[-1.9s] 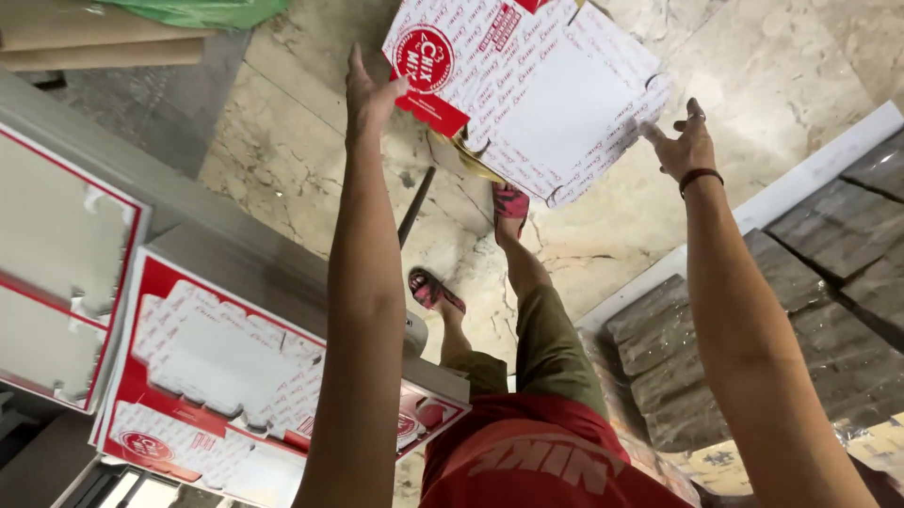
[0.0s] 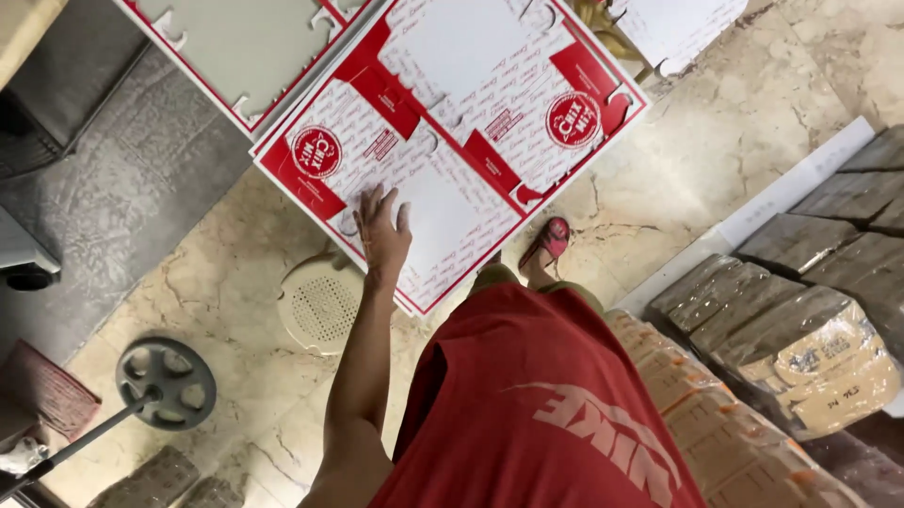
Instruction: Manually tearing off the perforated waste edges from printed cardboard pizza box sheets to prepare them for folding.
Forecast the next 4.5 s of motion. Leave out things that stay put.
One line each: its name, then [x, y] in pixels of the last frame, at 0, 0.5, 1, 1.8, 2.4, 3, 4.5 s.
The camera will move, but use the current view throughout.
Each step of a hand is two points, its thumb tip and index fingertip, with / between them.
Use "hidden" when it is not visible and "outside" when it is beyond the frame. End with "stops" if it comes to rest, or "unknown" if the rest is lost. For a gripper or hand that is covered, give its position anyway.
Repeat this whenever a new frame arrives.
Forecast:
printed die-cut cardboard sheets with red waste border: [449, 130] [449, 130] [449, 130] [449, 130] [409, 129] [437, 136] [441, 155]
left hand: [408, 203]/[398, 188] [398, 230]/[380, 211] [401, 258]/[398, 234] [455, 221]/[441, 179] [470, 226]/[432, 172] [479, 209]/[433, 161] [477, 228]/[447, 176]

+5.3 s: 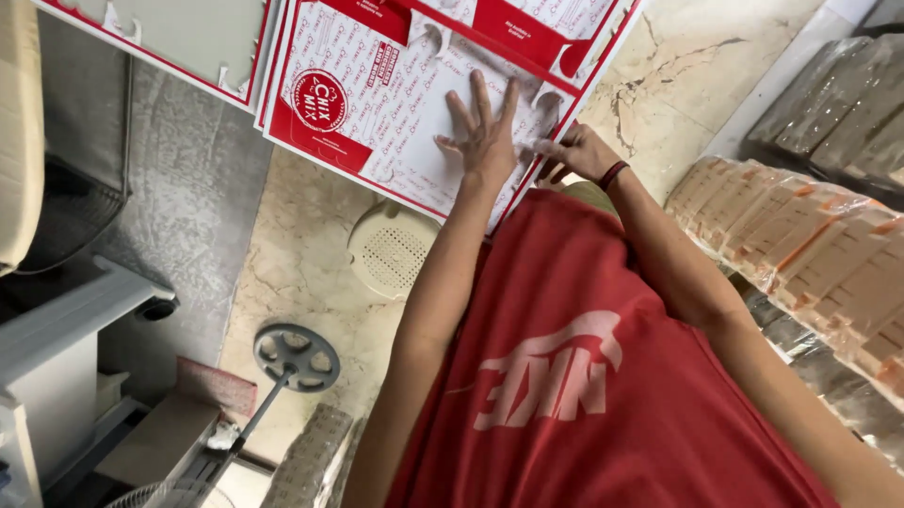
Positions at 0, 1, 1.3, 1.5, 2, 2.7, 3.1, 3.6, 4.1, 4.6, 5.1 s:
printed die-cut cardboard sheets with red waste border: [452, 49] [424, 108] [420, 97] [424, 97] [447, 18] [441, 19] [441, 19] [440, 16] [469, 8] [448, 15] outside
left hand: [500, 153]/[513, 86] [456, 194]/[498, 148] [463, 195]/[507, 141] [470, 191]/[498, 145] [461, 187]/[484, 141] [614, 12]/outside [627, 33]/outside [426, 196]/[404, 211] [502, 215]/[472, 230] [494, 199]/[447, 226] [495, 218]/[415, 202]
right hand: [533, 150]/[535, 165] [477, 230]/[481, 231] [481, 228]/[482, 252] [474, 220]/[467, 239] [482, 239]/[481, 253] [700, 183]/[702, 175] [736, 7]/outside outside outside outside outside

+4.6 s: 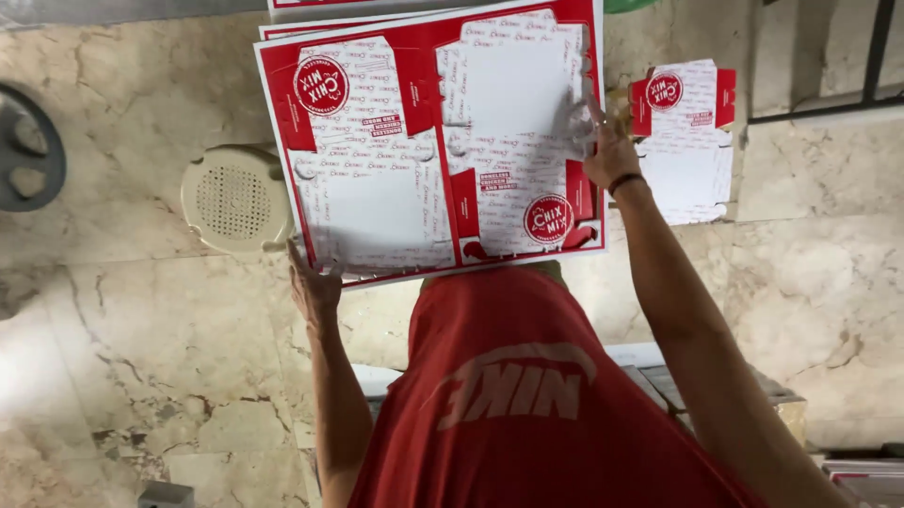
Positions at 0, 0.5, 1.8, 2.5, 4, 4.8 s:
printed die-cut cardboard sheets with red waste border: [438, 144] [451, 148] [457, 138] [485, 126] [481, 150] [428, 131]
left hand: [340, 259]/[291, 237] [324, 274]/[290, 203] [254, 188]/[263, 134] [303, 173]/[300, 123] [326, 176]/[329, 131] [275, 161]/[274, 125]
right hand: [592, 150]/[594, 99] [595, 163]/[590, 118] [660, 137]/[647, 98] [679, 135]/[674, 88] [645, 167]/[646, 128] [591, 134]/[589, 119]

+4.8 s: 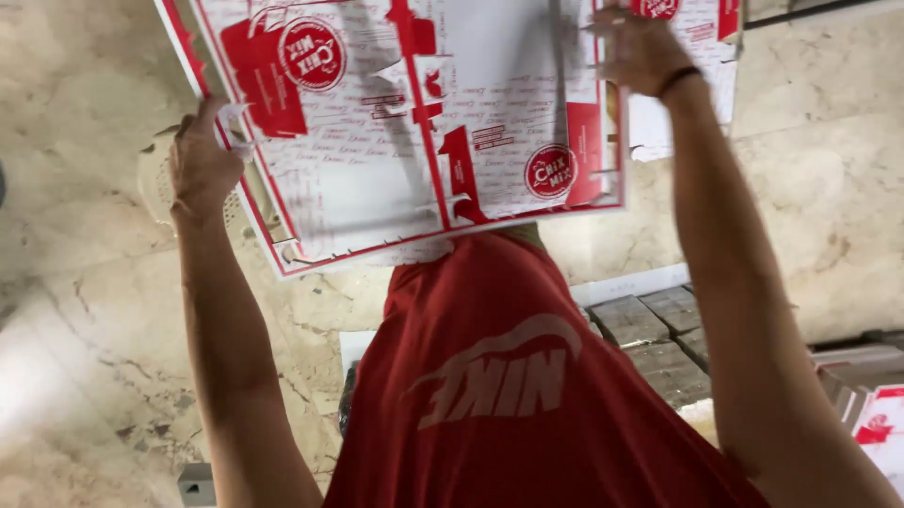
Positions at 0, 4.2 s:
right hand: [603, 67]/[600, 49] [580, 37]/[609, 9]

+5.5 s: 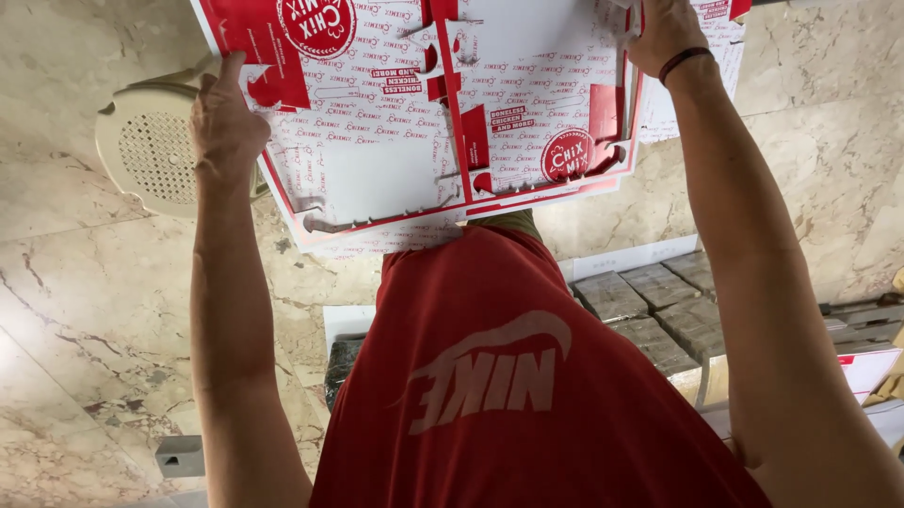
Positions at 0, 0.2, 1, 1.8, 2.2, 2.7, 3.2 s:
left hand: [254, 125]/[250, 55] [239, 124]/[249, 61] [251, 128]/[255, 62] [240, 117]/[255, 58] [418, 65]/[418, 33] [449, 52]/[471, 27] [459, 48]/[467, 29]
right hand: [625, 42]/outside [611, 38]/[633, 13] [624, 67]/[620, 19] [623, 47]/[618, 3] [624, 52]/[628, 0] [643, 55]/[635, 14] [640, 56]/[638, 28]

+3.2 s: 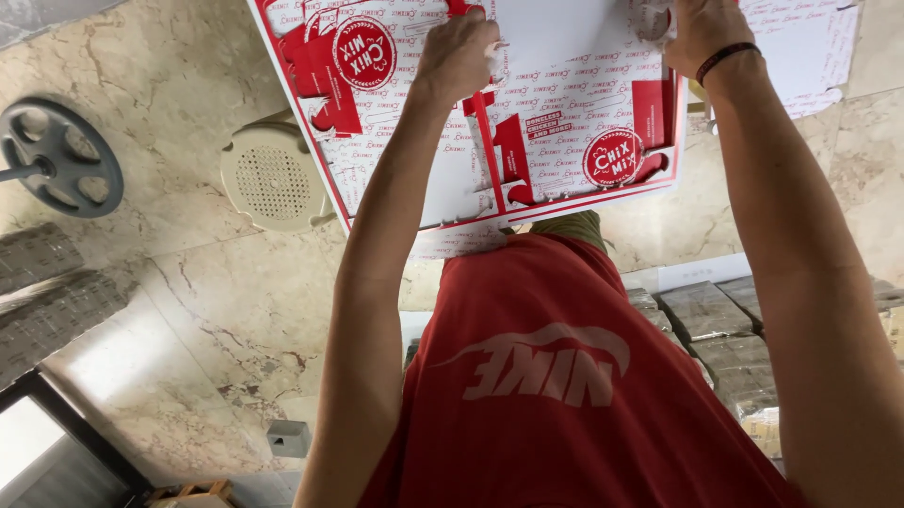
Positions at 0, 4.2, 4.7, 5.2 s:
printed die-cut cardboard sheets with red waste border: [473, 68] [493, 68] [470, 62] [472, 56]
left hand: [485, 63]/[491, 44] [344, 193]/[340, 192] [329, 160]/[308, 146] [265, 104]/[232, 59]

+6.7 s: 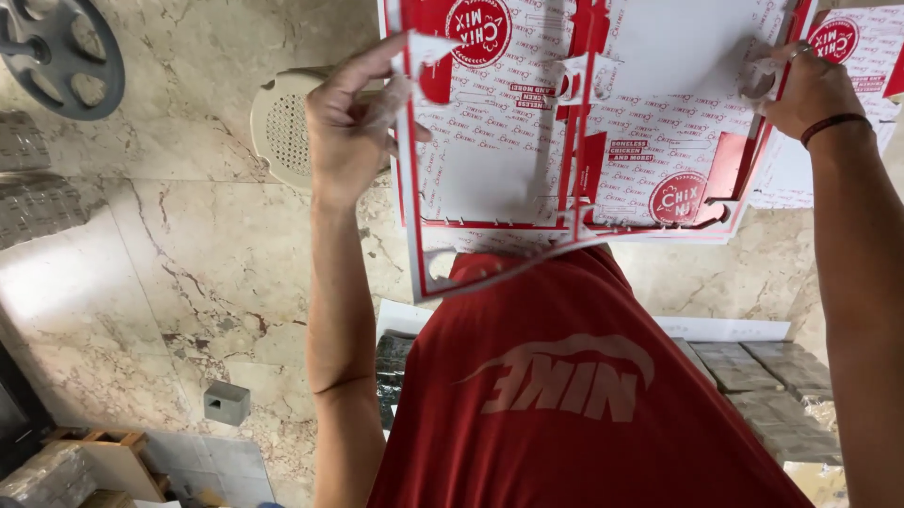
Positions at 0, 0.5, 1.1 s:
left hand: [407, 82]/[404, 44] [399, 118]/[403, 40] [383, 109]/[398, 51]
right hand: [759, 105]/[769, 65] [762, 102]/[772, 63] [742, 99]/[773, 58]

